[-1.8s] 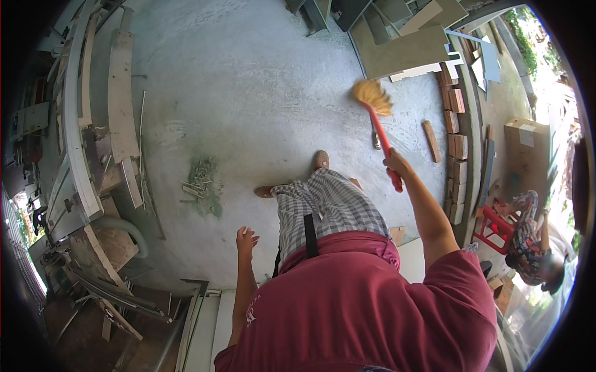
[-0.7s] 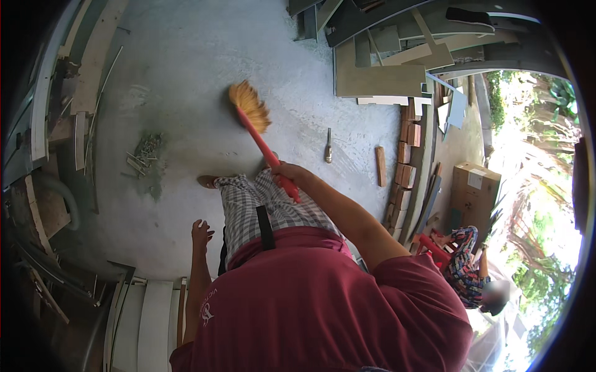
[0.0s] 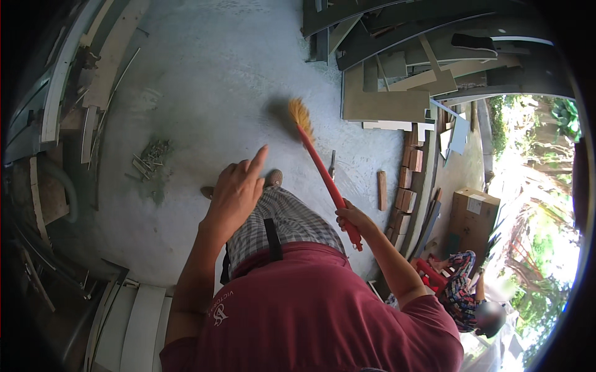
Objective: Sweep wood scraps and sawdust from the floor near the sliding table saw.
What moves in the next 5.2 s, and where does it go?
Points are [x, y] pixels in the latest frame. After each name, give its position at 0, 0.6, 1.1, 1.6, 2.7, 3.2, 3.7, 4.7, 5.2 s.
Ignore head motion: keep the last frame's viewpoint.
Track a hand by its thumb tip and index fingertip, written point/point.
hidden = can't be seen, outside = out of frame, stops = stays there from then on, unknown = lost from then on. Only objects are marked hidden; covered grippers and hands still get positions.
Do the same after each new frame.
straw broom with red handle: [322, 168] [306, 160] [351, 149] [320, 145] [356, 76] [350, 71] [354, 84] [329, 91] [338, 122]
left hand: [260, 178]/[263, 146] [205, 226]/[195, 223] [214, 203]/[203, 198] [218, 232]/[211, 229] [202, 139]/[195, 137] [202, 166]/[193, 164] [208, 154]/[200, 152] [212, 134]/[204, 130] [229, 32]/[221, 10]
right hand: [337, 212]/[336, 203] [328, 200]/[324, 188] [349, 178]/[351, 175] [341, 188]/[337, 179] [356, 94]/[354, 94] [356, 87]/[356, 94] [341, 109]/[349, 108] [328, 116]/[330, 113] [348, 161]/[350, 156]

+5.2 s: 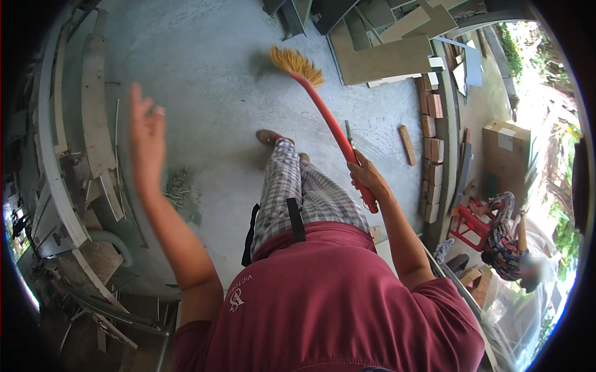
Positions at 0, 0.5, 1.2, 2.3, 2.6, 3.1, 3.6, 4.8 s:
straw broom with red handle: [330, 121] [359, 128] [291, 121] [302, 100] [325, 110] [329, 125] [313, 128] [250, 140]
right hand: [350, 165]/[353, 153] [370, 160]/[369, 152] [311, 152]/[309, 141] [332, 133]/[331, 125] [351, 154]/[349, 143] [342, 154]/[341, 148] [329, 158]/[329, 153] [273, 158]/[273, 157]

